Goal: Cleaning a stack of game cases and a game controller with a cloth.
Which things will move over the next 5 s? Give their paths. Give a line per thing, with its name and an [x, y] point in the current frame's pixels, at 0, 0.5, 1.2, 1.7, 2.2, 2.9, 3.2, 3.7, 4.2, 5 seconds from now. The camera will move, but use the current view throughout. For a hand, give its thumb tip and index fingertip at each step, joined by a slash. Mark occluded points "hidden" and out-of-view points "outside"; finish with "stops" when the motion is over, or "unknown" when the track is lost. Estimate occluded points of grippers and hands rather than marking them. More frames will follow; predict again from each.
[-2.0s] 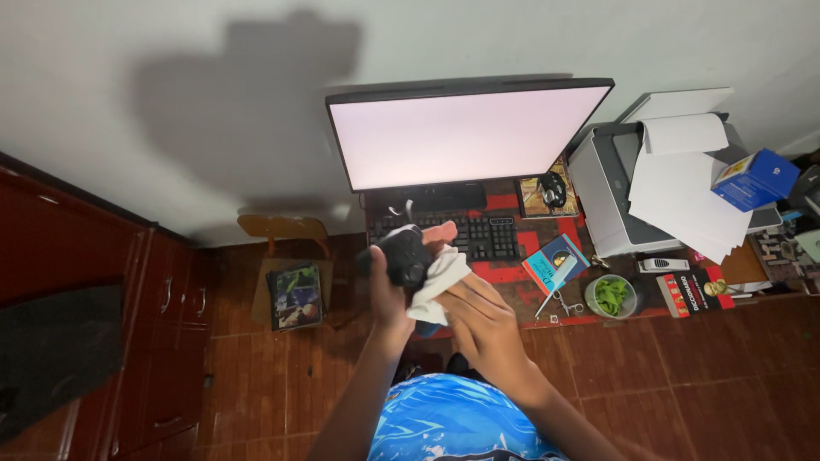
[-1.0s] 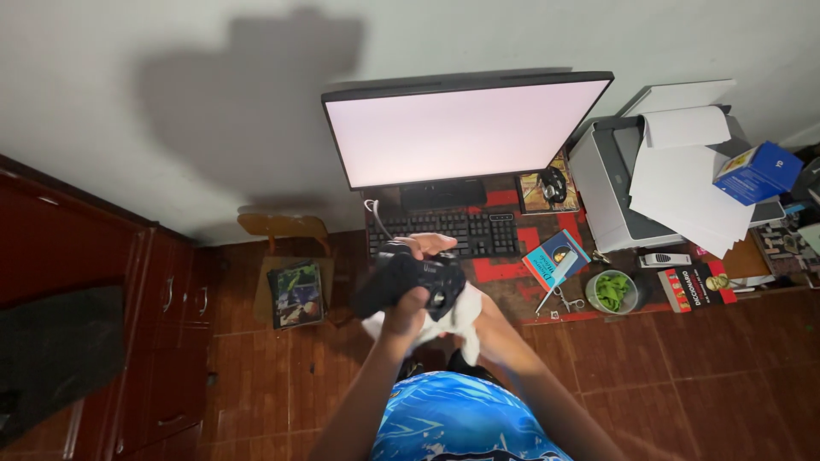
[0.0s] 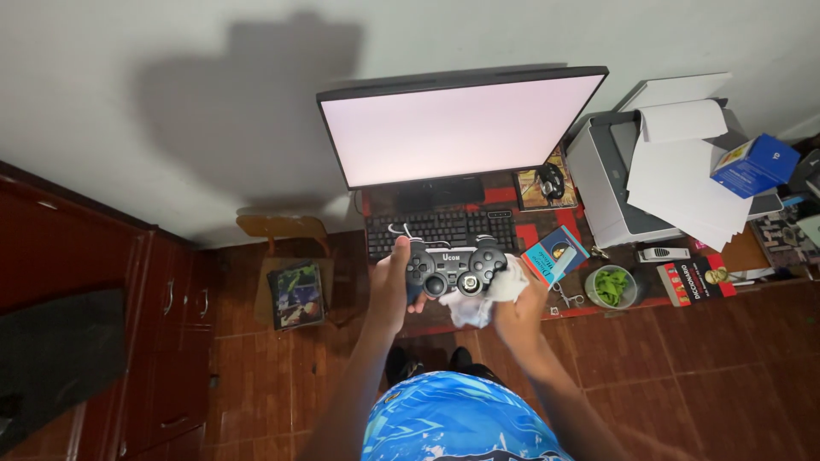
black game controller: [454, 269] [456, 274] [454, 306] [453, 264] [487, 247] [436, 260] [423, 257] [437, 272] [438, 272] [452, 255]
white cloth: [484, 297] [467, 325] [491, 281] [533, 268] [492, 283] [471, 293] [464, 290] [469, 318] [468, 323] [478, 294]
left hand: [400, 240]/[428, 276] [407, 257]/[420, 286] [408, 273]/[424, 293] [395, 246]/[427, 263] [442, 268]/[443, 248] [433, 251]/[430, 238] [404, 241]/[417, 230] [424, 253]/[432, 241] [424, 251]/[438, 248] [469, 263]/[461, 237]
right hand: [502, 270]/[486, 270] [513, 264]/[499, 264] [515, 286]/[506, 295] [537, 286]/[526, 308] [497, 274]/[494, 272] [454, 294]/[454, 271] [456, 295]/[464, 256] [462, 332]/[445, 292] [461, 336]/[443, 311] [479, 277]/[472, 265]

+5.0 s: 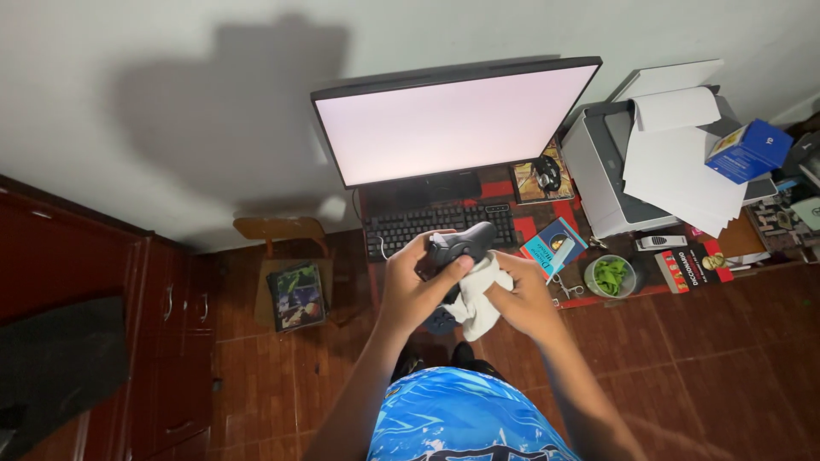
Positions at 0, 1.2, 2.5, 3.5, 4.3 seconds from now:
black game controller: [451, 256] [431, 237] [456, 269] [422, 257] [417, 280]
white cloth: [478, 295] [446, 295] [463, 341] [459, 275] [522, 257]
left hand: [468, 263]/[459, 238] [431, 237]/[426, 228] [447, 260]/[446, 238] [452, 268]/[426, 224] [393, 269]/[400, 219]
right hand: [479, 278]/[471, 266] [441, 308]/[450, 265] [465, 319]/[449, 302] [448, 297]/[456, 246] [567, 257]/[538, 236]

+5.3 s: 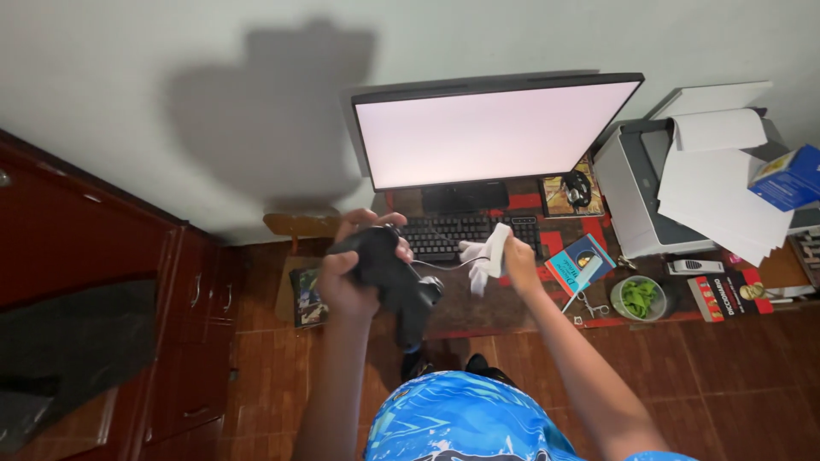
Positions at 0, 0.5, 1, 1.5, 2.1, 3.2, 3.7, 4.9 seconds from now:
black game controller: [393, 279] [420, 277] [411, 285] [405, 279] [447, 288] [497, 285] [492, 284] [476, 253]
white cloth: [486, 255] [480, 237] [455, 279] [503, 276] [581, 304] [503, 333] [490, 335] [477, 359]
left hand: [350, 259]/[368, 211] [398, 263]/[408, 217] [374, 267]/[395, 219] [408, 273]/[395, 221] [476, 312]/[466, 239] [420, 235]/[459, 261] [466, 252]/[495, 243] [447, 231]/[460, 224]
right hand: [505, 232]/[494, 249] [507, 241]/[484, 246] [466, 252]/[462, 270] [537, 253]/[535, 258] [592, 263]/[578, 269] [562, 318]/[530, 290] [552, 312]/[518, 286] [489, 364]/[480, 346]

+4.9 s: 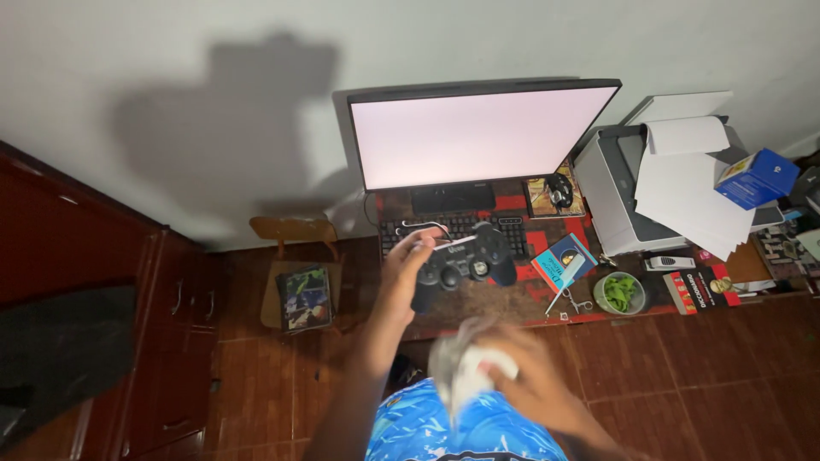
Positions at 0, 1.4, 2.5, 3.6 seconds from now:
black game controller: [459, 261] [447, 252] [437, 276] [468, 282]
white cloth: [464, 368] [498, 237] [482, 304] [493, 304]
left hand: [429, 241]/[441, 233] [420, 237]/[429, 222] [404, 261]/[415, 243] [420, 250]/[440, 245]
right hand: [476, 372]/[466, 354] [515, 248]/[508, 219] [486, 287]/[489, 283] [490, 277]/[480, 279]

